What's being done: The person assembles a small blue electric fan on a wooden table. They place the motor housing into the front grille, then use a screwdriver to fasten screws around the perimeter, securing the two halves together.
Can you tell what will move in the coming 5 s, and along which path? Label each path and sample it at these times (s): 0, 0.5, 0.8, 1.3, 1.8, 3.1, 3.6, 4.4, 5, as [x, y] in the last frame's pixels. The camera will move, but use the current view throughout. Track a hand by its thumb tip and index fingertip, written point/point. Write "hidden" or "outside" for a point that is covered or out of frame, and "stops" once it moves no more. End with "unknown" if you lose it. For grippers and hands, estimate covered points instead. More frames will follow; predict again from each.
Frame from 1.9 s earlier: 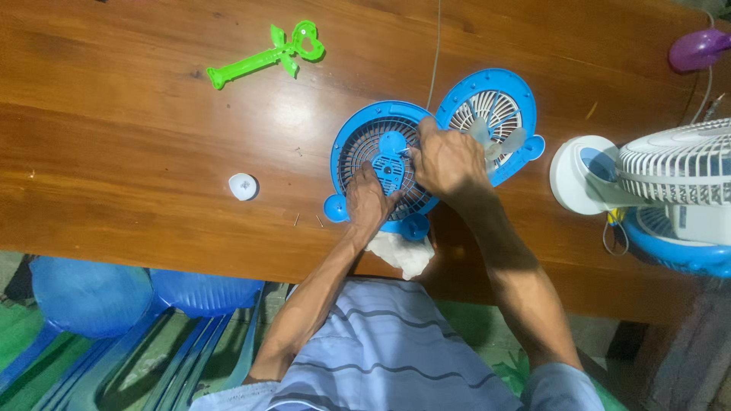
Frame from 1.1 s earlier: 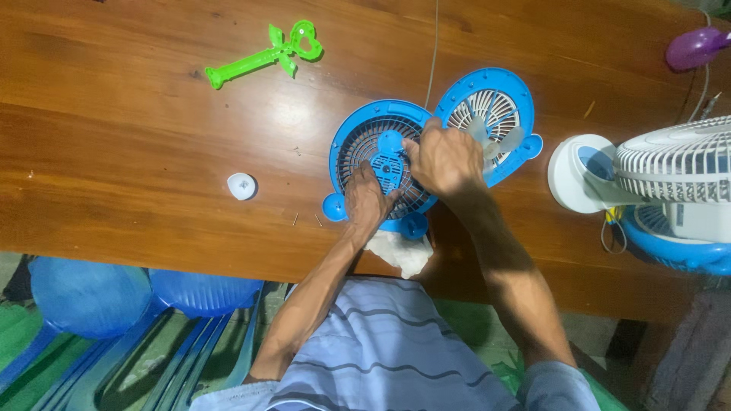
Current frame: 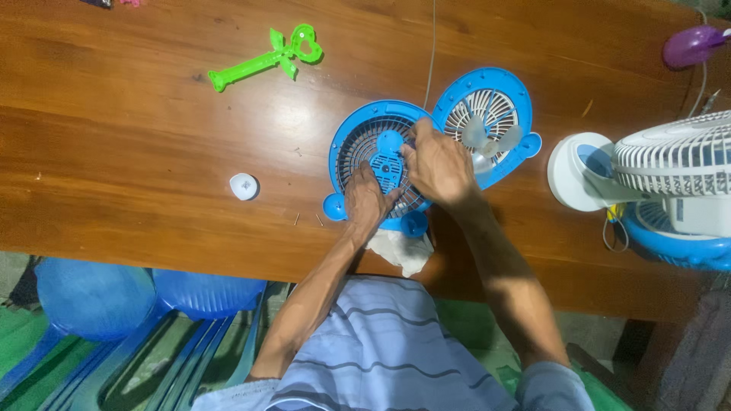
purple-handled screwdriver: [410, 142] [412, 142] [412, 143] [413, 142] [419, 151] [414, 214] [408, 212] [399, 209] [377, 206]
left hand: [400, 193]/[363, 160] [401, 193]/[363, 161] [402, 193]/[363, 162] [399, 195]/[362, 162] [401, 200]/[366, 167] [364, 226]/[368, 212] [362, 226]/[369, 211] [362, 224]/[368, 210] [365, 220]/[369, 205]
right hand: [404, 148]/[419, 132] [408, 149]/[423, 136] [406, 147]/[426, 141] [405, 148]/[422, 137] [408, 156]/[425, 146] [419, 222]/[427, 207] [410, 217]/[419, 204] [402, 217]/[407, 206] [394, 219]/[383, 211]

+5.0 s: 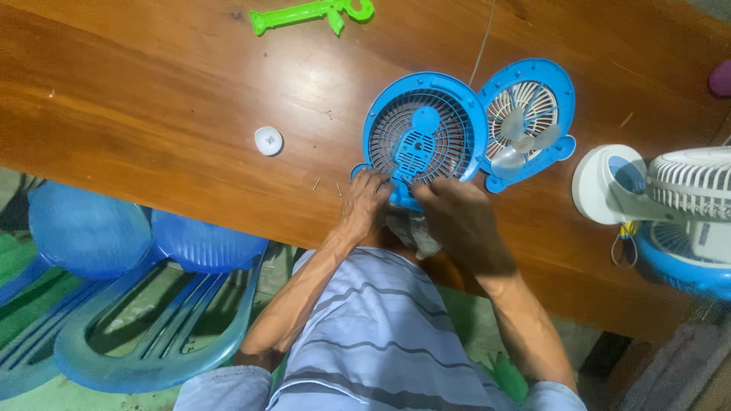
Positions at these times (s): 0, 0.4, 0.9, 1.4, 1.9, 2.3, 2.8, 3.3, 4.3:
purple-handled screwdriver: [413, 185] [419, 190] [429, 190] [433, 189] [432, 187] stops
left hand: [384, 199]/[392, 184] [379, 193]/[358, 160] [372, 179]/[368, 169] stops
right hand: [428, 201]/[419, 191] [423, 194]/[435, 201] [427, 194]/[445, 188] [424, 193]/[450, 188] [422, 188]/[450, 193] [423, 193]/[442, 183] [419, 189]/[446, 191] [426, 194]/[440, 186] [422, 188]/[445, 188]

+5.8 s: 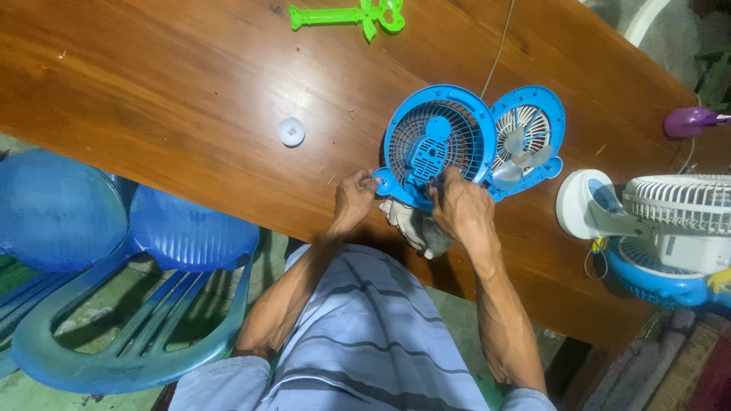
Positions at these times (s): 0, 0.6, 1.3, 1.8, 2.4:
purple-handled screwdriver: [437, 185] [437, 186] [433, 190] [478, 187] [491, 192]
left hand: [377, 179]/[374, 172] [375, 179]/[373, 173] [371, 178]/[370, 178] [345, 126]/[336, 122] [351, 112]/[346, 117]
right hand: [433, 189]/[449, 184] [434, 189]/[451, 190] [427, 192]/[443, 190] [481, 188]/[487, 183] [494, 194]/[496, 189]

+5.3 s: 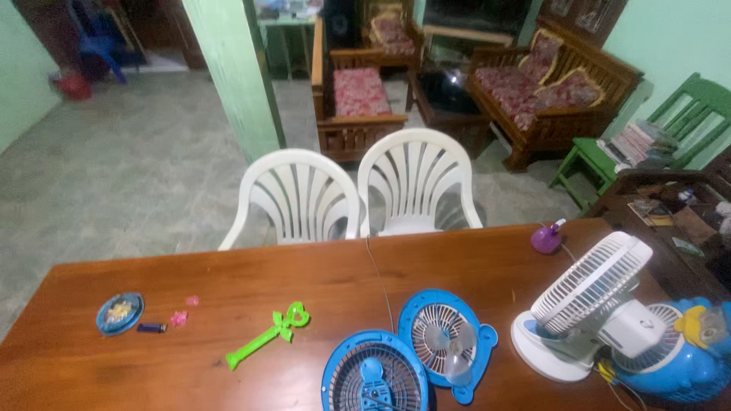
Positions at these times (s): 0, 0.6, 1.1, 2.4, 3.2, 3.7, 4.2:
left hand: [340, 377]/[347, 376] [342, 398]/[348, 395] outside/[346, 407] outside/[349, 410] outside/[361, 403] [358, 406]/[361, 403] [349, 408]/[355, 407]
right hand: [434, 396]/[440, 392] [435, 410]/[439, 406] outside outside outside/[444, 410] outside outside

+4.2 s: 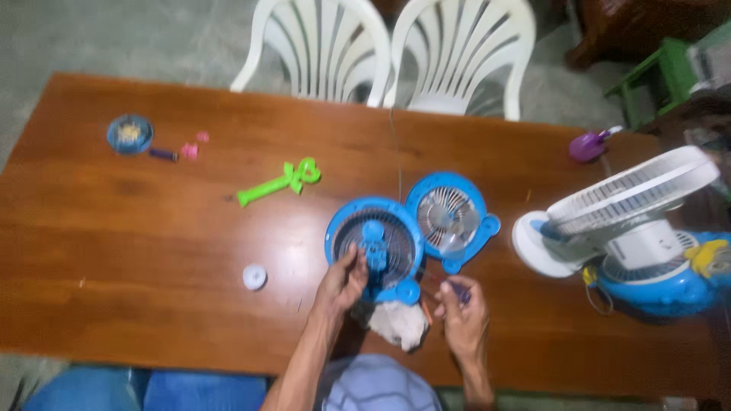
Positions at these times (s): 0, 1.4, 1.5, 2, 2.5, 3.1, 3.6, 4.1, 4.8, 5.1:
purple-handled screwdriver: [450, 288] [432, 286] [433, 286] [434, 284] [432, 284] [426, 279] [427, 267] [431, 241] [401, 202] [395, 201]
left hand: [350, 248]/[356, 248] [346, 249]/[355, 254] [345, 251]/[355, 254] [345, 250]/[355, 253] [347, 251]/[355, 254] [350, 253]/[357, 256] [355, 249]/[363, 253] [361, 247]/[364, 249] [394, 267]/[365, 235] [392, 267]/[366, 232]
right hand: [444, 288]/[450, 281] [440, 290]/[443, 283] [440, 289]/[444, 282] [438, 289]/[443, 280] [435, 286]/[436, 281] [428, 284]/[435, 275] [428, 274]/[439, 264] [432, 246]/[445, 237] [401, 207]/[411, 193] [395, 204]/[404, 193]

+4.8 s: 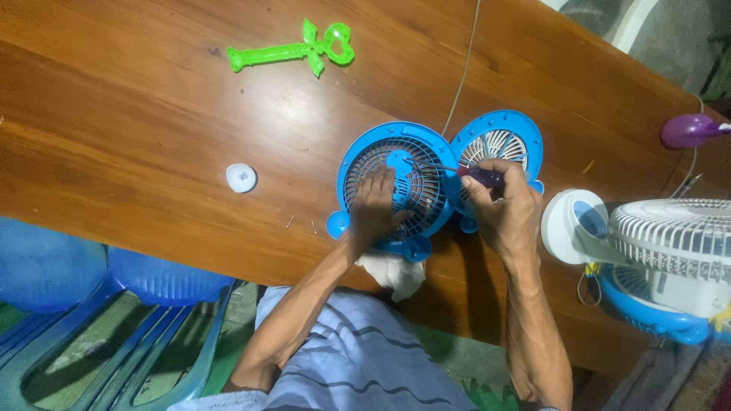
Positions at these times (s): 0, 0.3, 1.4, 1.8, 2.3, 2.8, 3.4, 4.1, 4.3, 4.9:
purple-handled screwdriver: [467, 172] [459, 167] [424, 163] [430, 159] stops
right hand: [465, 179]/[486, 166] [458, 172]/[476, 161] [427, 169]/[438, 152] [421, 161]/[450, 150] [421, 155]/[454, 155] [421, 155]/[446, 144] [424, 157]/[448, 146] [423, 150]/[456, 152] [423, 157]/[444, 147] [421, 160]/[450, 154]

